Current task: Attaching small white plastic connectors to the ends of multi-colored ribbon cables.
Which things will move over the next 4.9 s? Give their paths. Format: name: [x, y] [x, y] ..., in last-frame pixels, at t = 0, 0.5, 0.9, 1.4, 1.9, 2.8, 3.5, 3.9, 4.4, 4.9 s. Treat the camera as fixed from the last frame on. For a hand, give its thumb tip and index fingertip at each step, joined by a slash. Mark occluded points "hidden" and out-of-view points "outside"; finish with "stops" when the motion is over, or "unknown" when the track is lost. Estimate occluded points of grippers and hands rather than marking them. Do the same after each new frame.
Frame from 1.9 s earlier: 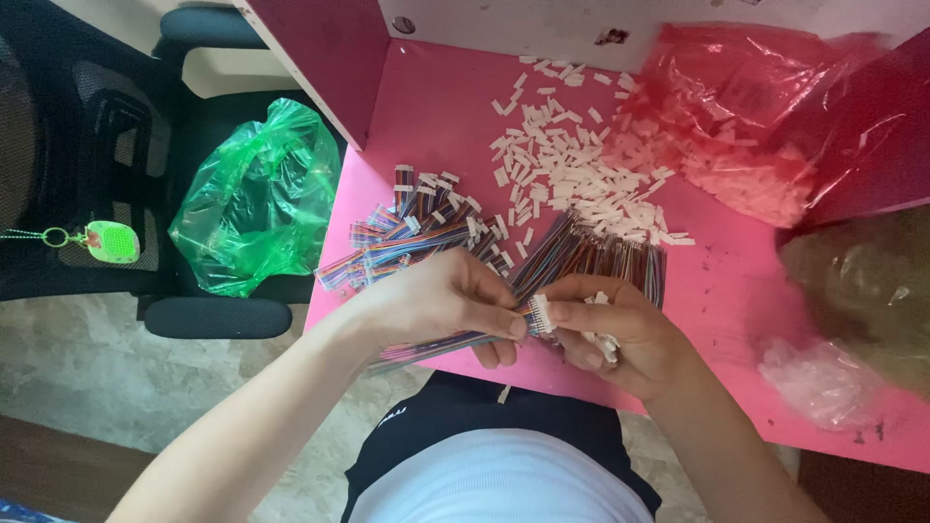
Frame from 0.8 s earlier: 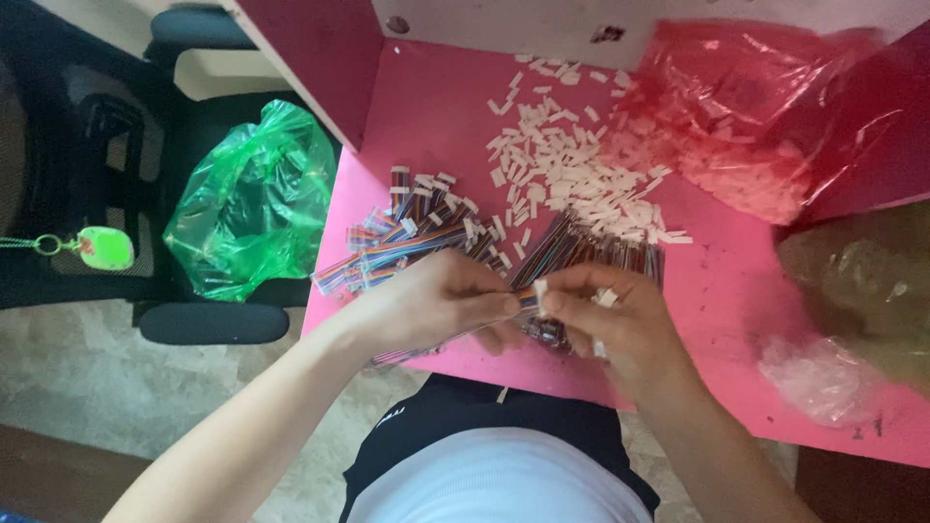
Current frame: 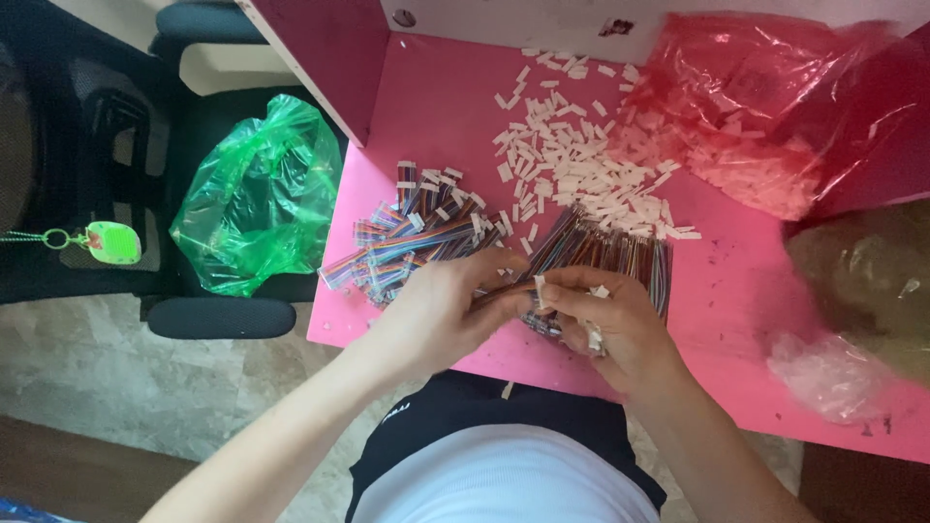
multi-colored ribbon cable: [497, 293] [528, 293] [455, 242] hidden hidden hidden hidden hidden hidden hidden
bundle of ribbon cables with white connectors: [424, 235] [424, 235] [424, 235] [441, 244] [418, 259] [358, 228] [200, 188] [222, 178] [243, 219] [232, 168]
handful of small white connectors: [594, 333] [597, 338] [586, 330] [491, 336] [476, 337] [466, 324] [491, 299] [499, 314] [492, 301] [484, 301]
left hand: [525, 302]/[519, 273] [524, 320]/[521, 303] [472, 260]/[467, 255] [446, 283]/[390, 187] [446, 291]/[427, 261] [410, 289]/[400, 251] [245, 214]/[239, 208] [266, 217]/[247, 201] [269, 249]/[278, 256] [260, 198]/[230, 194]
right hand: [552, 293]/[544, 287] [558, 290]/[549, 285] [563, 287]/[551, 295] [471, 306]/[474, 321] [465, 301]/[464, 316] [435, 279]/[431, 290] [470, 302]/[477, 290] [478, 314]/[481, 301] [472, 300]/[476, 288] [462, 299]/[467, 292]

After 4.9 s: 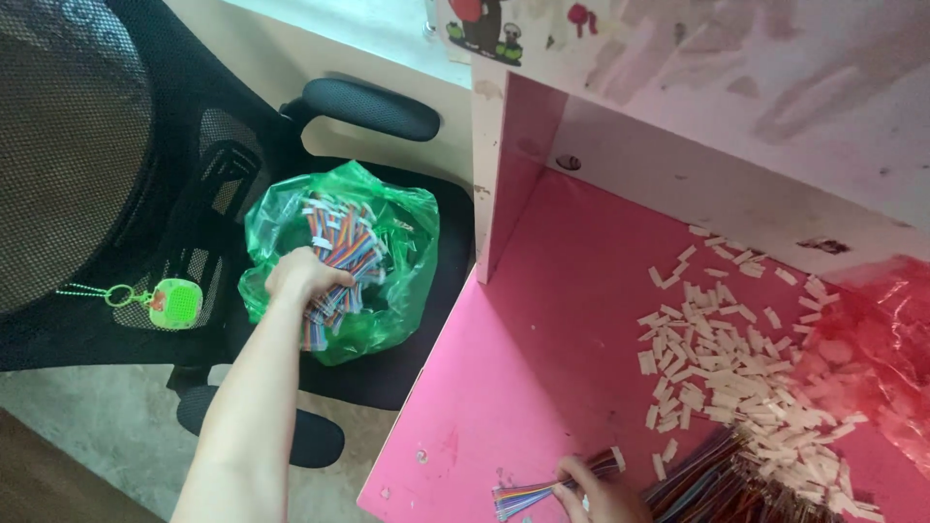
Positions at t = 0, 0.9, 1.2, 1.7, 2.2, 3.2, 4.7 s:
bundle of ribbon cables with white connectors: [341, 261] [331, 277] [370, 295] outside stops
green plastic bag: [346, 261] [329, 262] [367, 306] outside stops
multi-colored ribbon cable: [558, 485] [563, 476] [575, 487] [566, 483] [390, 355] hidden hidden
handful of small white connectors: [586, 501] [592, 499] [602, 509] outside outside outside outside
left hand: [351, 285]/[318, 269] [350, 350]/[337, 332] [376, 403]/[365, 394] [513, 522]/[522, 522] [389, 348]/[360, 341] outside outside
right hand: [557, 488]/[562, 475] [561, 486]/[566, 469] [573, 496]/[579, 482] [602, 522]/[602, 503] outside outside outside

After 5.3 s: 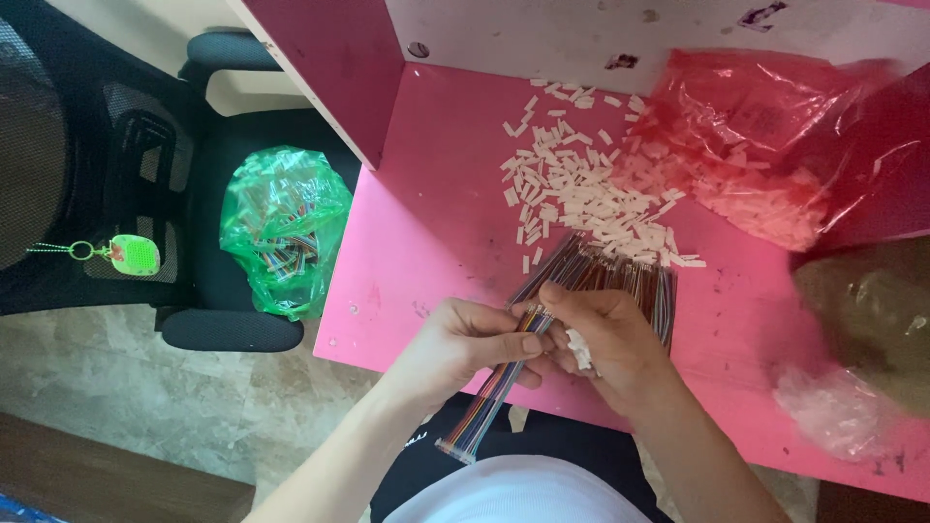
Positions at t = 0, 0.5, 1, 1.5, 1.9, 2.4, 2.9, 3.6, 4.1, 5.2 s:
multi-colored ribbon cable: [498, 384] [484, 380] [476, 380] [472, 388] [476, 375] [476, 371] [472, 371] [445, 365] stops
handful of small white connectors: [578, 349] [574, 353] [568, 358] [568, 365] [571, 347] [558, 339] [569, 353] [587, 364] stops
small white plastic connector: hidden hidden hidden hidden hidden hidden [529, 315] [529, 336] stops
left hand: [535, 340]/[552, 342] [522, 339]/[539, 341] [514, 334]/[528, 340] [519, 345]/[533, 351] [513, 337]/[527, 343] [513, 337]/[529, 343] [512, 343]/[526, 351] [499, 351]/[505, 364] stops
right hand: [552, 290]/[526, 314] [548, 289]/[555, 345] [550, 295]/[539, 330] [537, 311]/[526, 333] [575, 302]/[521, 295] [554, 301]/[528, 301] [548, 323]/[517, 304] [542, 343]/[522, 329] [551, 340]/[530, 326] [551, 338]/[528, 321]

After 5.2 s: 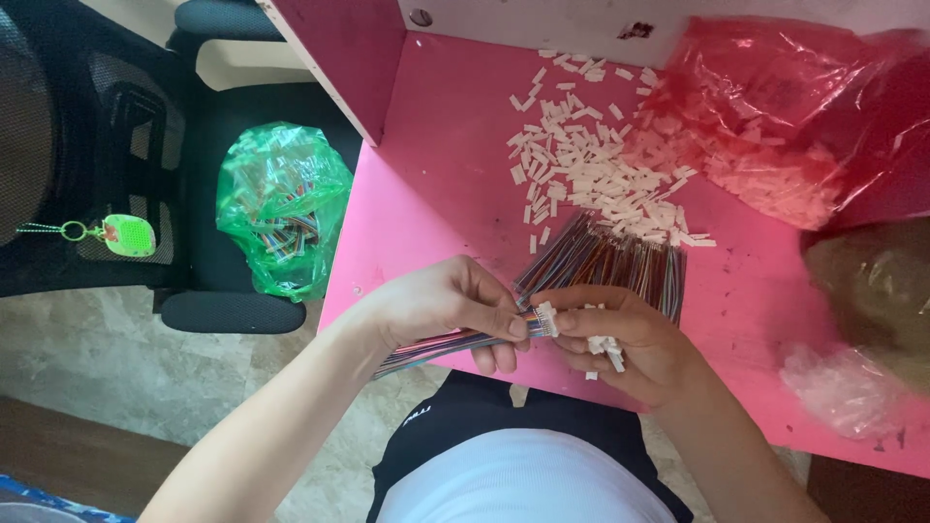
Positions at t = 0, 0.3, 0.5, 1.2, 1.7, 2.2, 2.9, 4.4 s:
multi-colored ribbon cable: [456, 343] [454, 340] [456, 342] [455, 344] [455, 346] [465, 360] [514, 319] [440, 271]
handful of small white connectors: [604, 346] [602, 342] [606, 346] [606, 346] [606, 329] [589, 326] [598, 320] [585, 363]
small white plastic connector: [548, 318] [546, 313] [549, 318] [546, 319] [547, 324] [542, 320] [550, 314] [481, 242]
left hand: [521, 331]/[521, 345] [522, 331]/[519, 344] [520, 330]/[520, 344] [523, 334]/[522, 344] [526, 335]/[527, 344] [529, 340]/[528, 346] [537, 334]/[529, 343] [546, 332]/[546, 321]
right hand: [566, 321]/[541, 303] [562, 315]/[538, 300] [565, 319]/[543, 304] [562, 318]/[543, 305] [560, 330]/[544, 312] [548, 330]/[541, 317] [558, 325]/[550, 314] [564, 315]/[554, 333]

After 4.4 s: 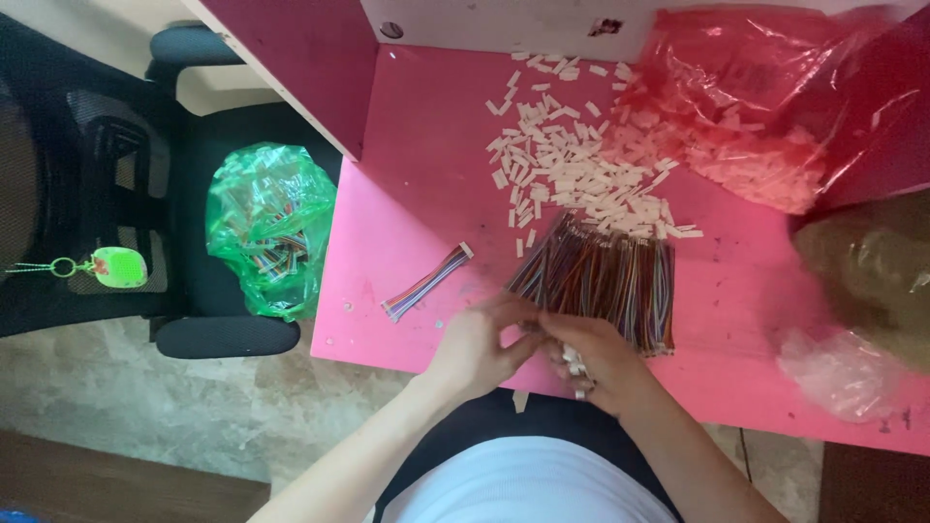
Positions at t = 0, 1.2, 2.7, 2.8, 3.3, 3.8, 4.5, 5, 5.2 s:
multi-colored ribbon cable: [533, 309] [497, 302] [477, 372] [478, 370] [477, 373] [476, 385] [478, 373] [484, 371] [485, 379]
handful of small white connectors: [574, 365] [568, 395] [581, 340] [581, 340] [582, 344] [590, 357] [589, 354] [587, 364] [584, 368]
left hand: [530, 337]/[529, 325] [479, 240]/[500, 240] [524, 319]/[536, 319] [522, 315]/[537, 318] [523, 324]/[530, 335] [525, 340]/[537, 346] stops
right hand: [549, 317]/[541, 336] [516, 380]/[514, 398] [551, 288]/[530, 294] [547, 286]/[527, 299] [548, 294]/[534, 302] [554, 310]/[545, 320] [554, 296]/[543, 313] [560, 293]/[531, 316] [542, 310]/[525, 310]

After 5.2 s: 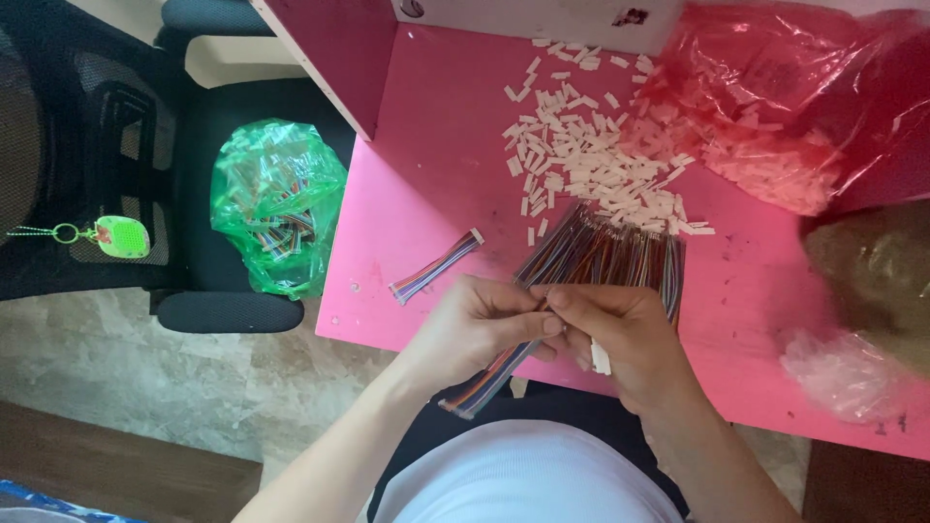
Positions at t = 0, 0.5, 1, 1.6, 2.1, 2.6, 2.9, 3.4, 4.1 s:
multi-colored ribbon cable: [501, 363] [498, 369] [494, 359] [499, 357] [503, 358] [498, 358] [489, 357] [488, 350] [475, 362]
handful of small white connectors: [600, 357] [611, 355] [602, 349] [599, 355] [607, 361] [592, 348] [591, 331] [613, 344] [620, 357]
left hand: [549, 319]/[559, 326] [548, 323]/[561, 329] [543, 324]/[551, 331] [546, 314]/[552, 322] [544, 310]/[556, 317] [545, 312]/[555, 324] [532, 321]/[544, 327] [533, 321]/[551, 322] [533, 341]/[540, 353]
right hand: [561, 297]/[543, 297] [570, 296]/[541, 302] [575, 285]/[548, 303] [572, 285]/[540, 297] [588, 295]/[564, 328] [589, 275]/[545, 300] [581, 285]/[554, 283] [567, 324]/[552, 328] [580, 332]/[561, 327]

